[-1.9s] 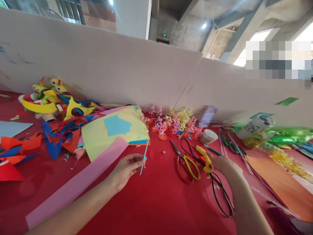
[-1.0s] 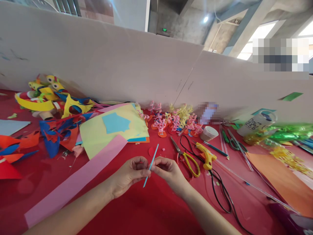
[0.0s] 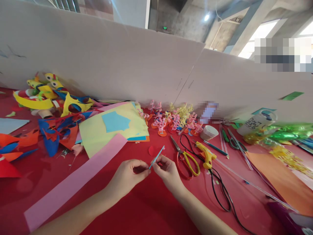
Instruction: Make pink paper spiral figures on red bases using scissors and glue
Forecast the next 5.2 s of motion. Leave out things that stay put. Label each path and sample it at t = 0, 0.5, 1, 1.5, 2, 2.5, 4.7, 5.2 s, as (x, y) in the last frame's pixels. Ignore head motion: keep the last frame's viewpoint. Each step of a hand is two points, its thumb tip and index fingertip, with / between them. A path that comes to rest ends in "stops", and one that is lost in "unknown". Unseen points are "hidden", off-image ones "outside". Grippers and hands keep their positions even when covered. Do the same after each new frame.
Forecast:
thin light blue paper stick: (156, 158) (156, 159) (150, 160) (152, 162) (152, 164) (152, 165) (143, 167) (145, 165)
left hand: (151, 170)/(151, 172) (150, 171)/(150, 172) (151, 169)/(148, 171) (152, 171)/(151, 172) (150, 173)/(150, 172) (147, 162)/(152, 160) (147, 161)/(145, 160) (146, 159)/(144, 157)
right hand: (152, 165)/(155, 166) (150, 166)/(151, 167) (154, 162)/(148, 165) (152, 164)/(148, 166) (152, 164)/(148, 167) (152, 166)/(147, 172) (182, 159)/(190, 160) (172, 153)/(167, 146)

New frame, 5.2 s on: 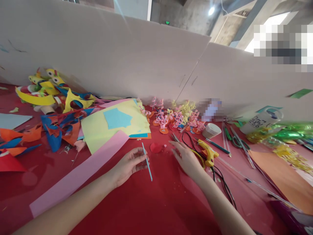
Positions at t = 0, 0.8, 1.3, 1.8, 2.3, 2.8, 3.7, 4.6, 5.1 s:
yellow hot glue gun: (208, 152) (208, 152) (208, 152) (208, 152) (208, 152) (208, 152) hidden (166, 154) (165, 155)
thin light blue paper stick: (147, 161) (153, 164) (150, 178) (151, 182) (148, 181) (145, 182) (143, 174) (140, 166) (140, 167)
small pink paper curl: (165, 146) (163, 150) (159, 158) (158, 160) (158, 161) (158, 164) (161, 166) stops
left hand: (148, 156)/(146, 154) (153, 165)/(150, 166) (157, 170)/(155, 169) (158, 170)/(155, 169) (154, 163)/(155, 164) (154, 163)/(153, 165) (149, 156)/(149, 158) (145, 150)/(145, 152) (145, 152)/(145, 152)
right hand: (174, 150)/(169, 144) (164, 151)/(161, 152) (159, 158)/(157, 161) (157, 162)/(158, 162) (159, 161)/(155, 159) (159, 166)/(157, 164) unknown

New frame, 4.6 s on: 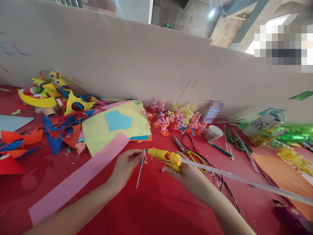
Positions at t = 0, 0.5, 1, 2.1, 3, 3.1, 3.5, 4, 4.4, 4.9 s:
yellow hot glue gun: (167, 158) (167, 159) (167, 159) hidden (205, 152) stops
thin light blue paper stick: (141, 169) (140, 171) (141, 172) (143, 173) (145, 172) (145, 173) (145, 169) (144, 170) (144, 171) (148, 171)
small pink paper curl: (162, 170) (162, 170) (162, 170) (162, 170) (158, 163) (156, 157) (150, 155) (150, 155) (150, 155) (152, 156)
left hand: (146, 153)/(146, 155) (146, 155)/(146, 155) (147, 156)/(147, 156) (148, 157)/(148, 158) (148, 157)/(148, 158) (148, 158)/(149, 158) (147, 157)/(149, 155) (148, 159)/(150, 155) (147, 160)/(150, 156) (152, 162)/(153, 161)

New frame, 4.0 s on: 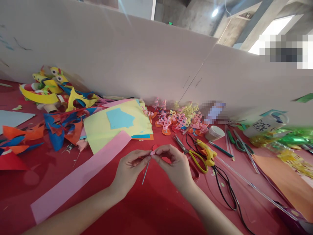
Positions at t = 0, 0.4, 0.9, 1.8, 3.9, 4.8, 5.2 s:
yellow hot glue gun: (208, 152) (208, 152) (208, 152) (208, 152) hidden (181, 144) (177, 146)
thin light blue paper stick: (147, 168) (147, 170) (150, 170) (152, 175) (148, 161) (151, 150) (142, 151)
small pink paper curl: (153, 153) (153, 154) (155, 155) (156, 153) (152, 143) (155, 146) (145, 135)
left hand: (150, 158)/(153, 154) (150, 159)/(153, 154) (154, 160)/(155, 159) (156, 163)/(156, 164) (151, 155)/(150, 157) (149, 155)/(149, 157) (145, 146)/(144, 149)

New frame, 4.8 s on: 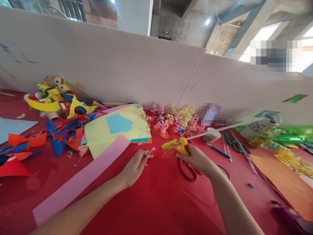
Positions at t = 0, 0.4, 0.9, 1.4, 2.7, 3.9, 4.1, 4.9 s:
yellow hot glue gun: (178, 146) (175, 148) (192, 143) hidden (202, 152) stops
thin light blue paper stick: (149, 153) (141, 154) (141, 154) (146, 154) (135, 139) (141, 145) (141, 145) (146, 140)
scissors with red and yellow handles: (188, 164) (188, 164) (188, 164) (188, 164) (163, 160) (161, 162) (161, 162) (182, 149)
small pink paper curl: (154, 149) (143, 138) (140, 138) (134, 145) hidden hidden hidden (140, 130)
left hand: (148, 158)/(148, 160) (143, 149)/(143, 152) (143, 149)/(141, 151) (144, 152)/(143, 153) (131, 141)/(130, 141) (138, 146)/(137, 146) (138, 146)/(137, 146) (147, 142)/(147, 143)
right hand: (176, 154)/(179, 152) (171, 157)/(176, 159) (185, 148)/(191, 157) unknown

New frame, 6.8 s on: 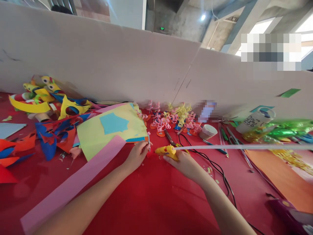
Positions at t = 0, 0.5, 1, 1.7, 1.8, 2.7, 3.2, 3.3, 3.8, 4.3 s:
yellow hot glue gun: (167, 152) (165, 152) (165, 152) (165, 151) (172, 151) (201, 150) stops
thin light blue paper stick: (149, 142) (150, 143) (149, 143) (150, 143) (150, 142) (148, 141) (149, 142) (151, 143) (160, 146) (159, 149)
small pink paper curl: (149, 134) (149, 134) (149, 134) (149, 134) (149, 134) (148, 133) (148, 134) (149, 136) (165, 142) (166, 144)
left hand: (149, 145)/(152, 148) (150, 145)/(152, 150) (150, 145)/(151, 150) (150, 145)/(152, 149) (150, 145)/(152, 149) (148, 144)/(152, 148) (150, 145)/(155, 148) (151, 146)/(156, 149) (152, 160)/(152, 151) (151, 162)/(153, 151)

